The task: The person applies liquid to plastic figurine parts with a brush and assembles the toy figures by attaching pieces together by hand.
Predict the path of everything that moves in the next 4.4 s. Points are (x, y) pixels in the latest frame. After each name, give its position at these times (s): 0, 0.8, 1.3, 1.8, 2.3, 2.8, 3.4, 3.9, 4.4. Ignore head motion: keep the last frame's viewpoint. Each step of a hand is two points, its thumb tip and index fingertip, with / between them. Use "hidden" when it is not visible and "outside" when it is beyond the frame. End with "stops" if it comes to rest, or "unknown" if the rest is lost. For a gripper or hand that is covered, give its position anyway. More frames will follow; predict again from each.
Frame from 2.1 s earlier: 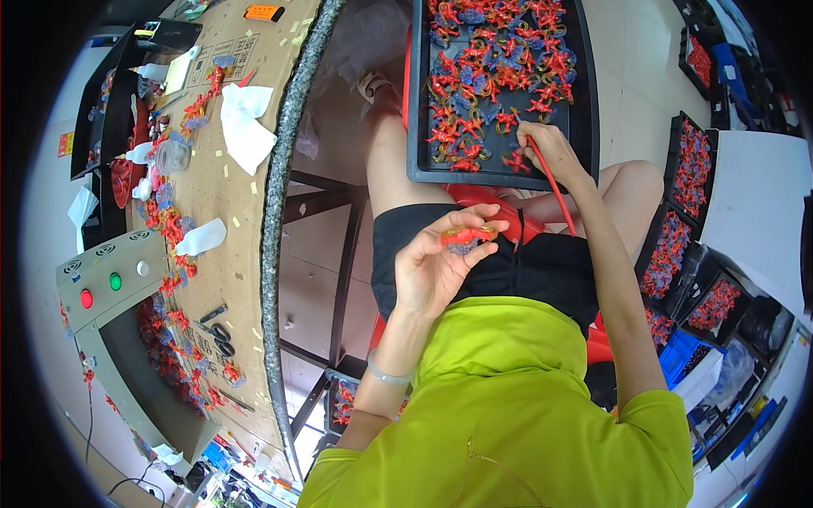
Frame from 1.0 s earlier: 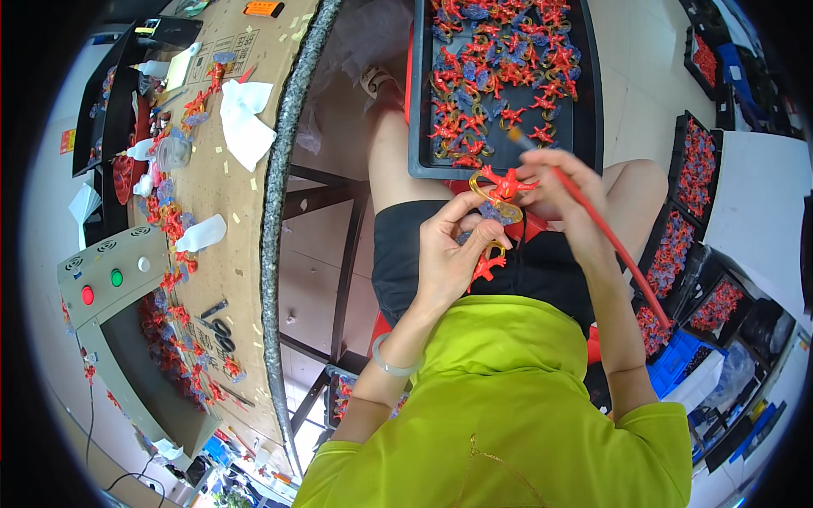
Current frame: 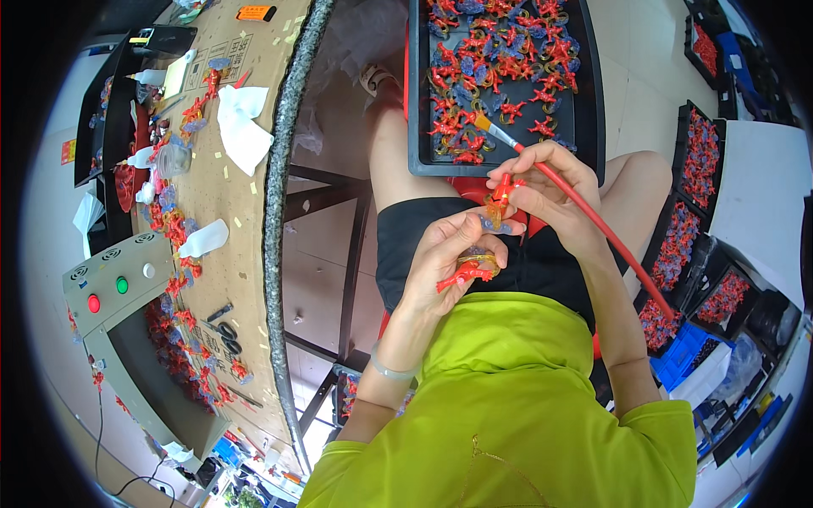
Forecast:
red-handled paintbrush: (582, 206) (571, 201) (591, 214) (591, 213) (596, 207) (633, 204) (505, 139) (603, 181) (643, 199)
red figurine with gold and blue base: (469, 269) (453, 285) (481, 282) (481, 285) (484, 272) (467, 276) (432, 267) (485, 248) (483, 260)
red figurine with gold and blue base: (498, 206) (493, 212) (497, 212) (492, 214) (491, 202) (472, 203) (452, 247) hidden hidden
red figurine with gold and blue base: hidden hidden hidden hidden hidden hidden (489, 114) (517, 190) (486, 190)
left hand: (469, 208)/(507, 209) (450, 210)/(507, 229) (491, 222)/(504, 213) (487, 227)/(502, 228) (490, 224)/(485, 220) (466, 220)/(465, 212) (420, 221)/(441, 227) (511, 217)/(505, 164) (492, 210)/(476, 191)
right hand: (515, 192)/(517, 168) (514, 195)/(512, 181) (512, 193)/(510, 174) (517, 207)/(512, 181) (540, 175)/(526, 144) (562, 171)/(549, 159) (499, 104)/(504, 98) (524, 189)/(542, 178) (603, 177)/(570, 146)

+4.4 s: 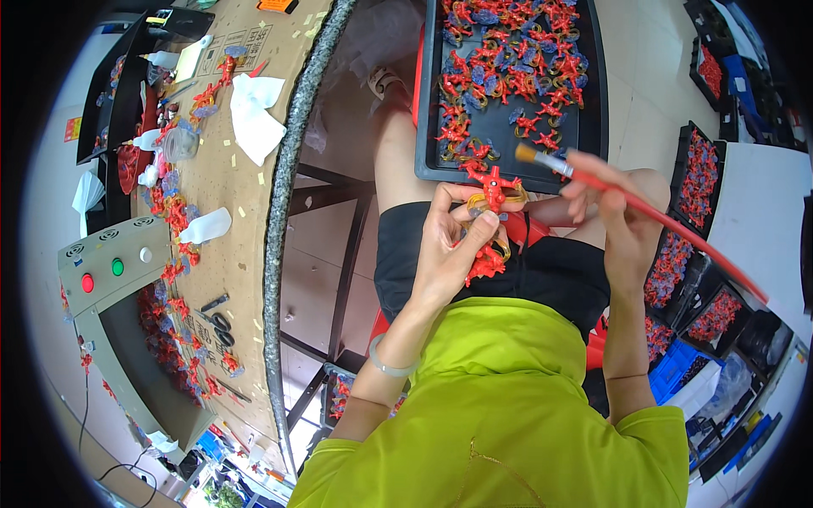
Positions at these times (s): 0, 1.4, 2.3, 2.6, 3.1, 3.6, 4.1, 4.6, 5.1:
red-handled paintbrush: (645, 210) hidden (525, 100) stops
red figurine with gold and blue base: (485, 264) (362, 281) (344, 297) (357, 297) (356, 300) (364, 307) (373, 313) (389, 277) (499, 249)
red figurine with gold and blue base: (493, 196) (335, 207) (315, 246) (328, 249) (324, 247) (328, 258) (340, 280) (359, 211) (490, 177)
white utility knife with black tip: hidden hidden hidden outside outside (197, 166) (200, 153) stops
slim dark metal craft knife: (215, 301) (215, 301) (215, 301) (215, 301) (215, 301) (215, 301) (205, 308) (416, 194) (526, 198)
left hand: (497, 215)/(483, 196) (330, 232)/(352, 194) (321, 263)/(321, 235) (335, 264)/(332, 237) (335, 262)/(329, 237) (338, 274)/(331, 246) (347, 287)/(346, 270) (371, 234)/(372, 203) (508, 207)/(491, 181)
right hand: (608, 189)/(577, 158) (353, 71)/(352, 61) (219, 26)/(220, 21) outside (222, 11)/(226, 8) (143, 256)/(134, 254) (217, 309)/(212, 301) (438, 205)/(420, 194) (536, 209)/(523, 179)

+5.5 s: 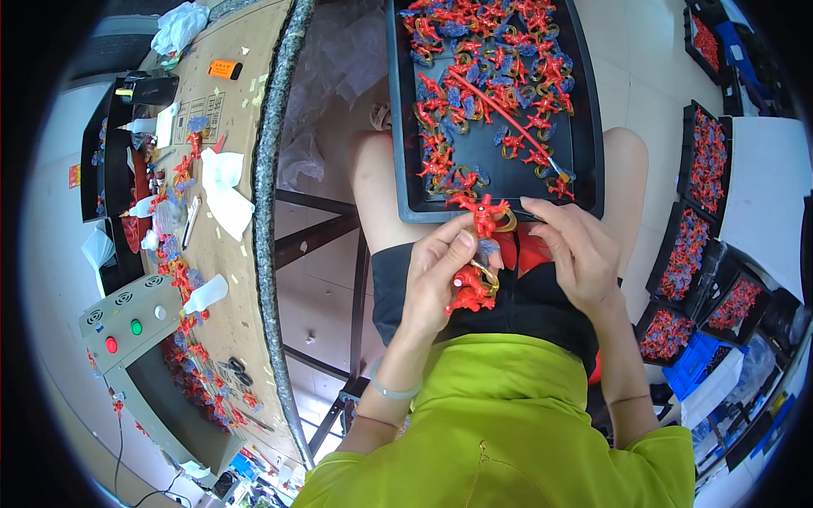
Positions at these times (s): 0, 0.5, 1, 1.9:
red figurine with gold and blue base: (471, 293) (459, 328) (459, 325) (471, 346)
red figurine with gold and blue base: (484, 220) (509, 286) (507, 288) (518, 313)
slim dark metal craft knife: (531, 217) (573, 239) (564, 249) (577, 281)
left hand: (465, 227)/(487, 211) (485, 266)/(507, 290) (494, 272)/(496, 300) (501, 297)/(503, 323)
right hand: (545, 223)/(541, 201) (535, 270)/(543, 260) (538, 277)/(536, 268) (551, 305)/(542, 298)

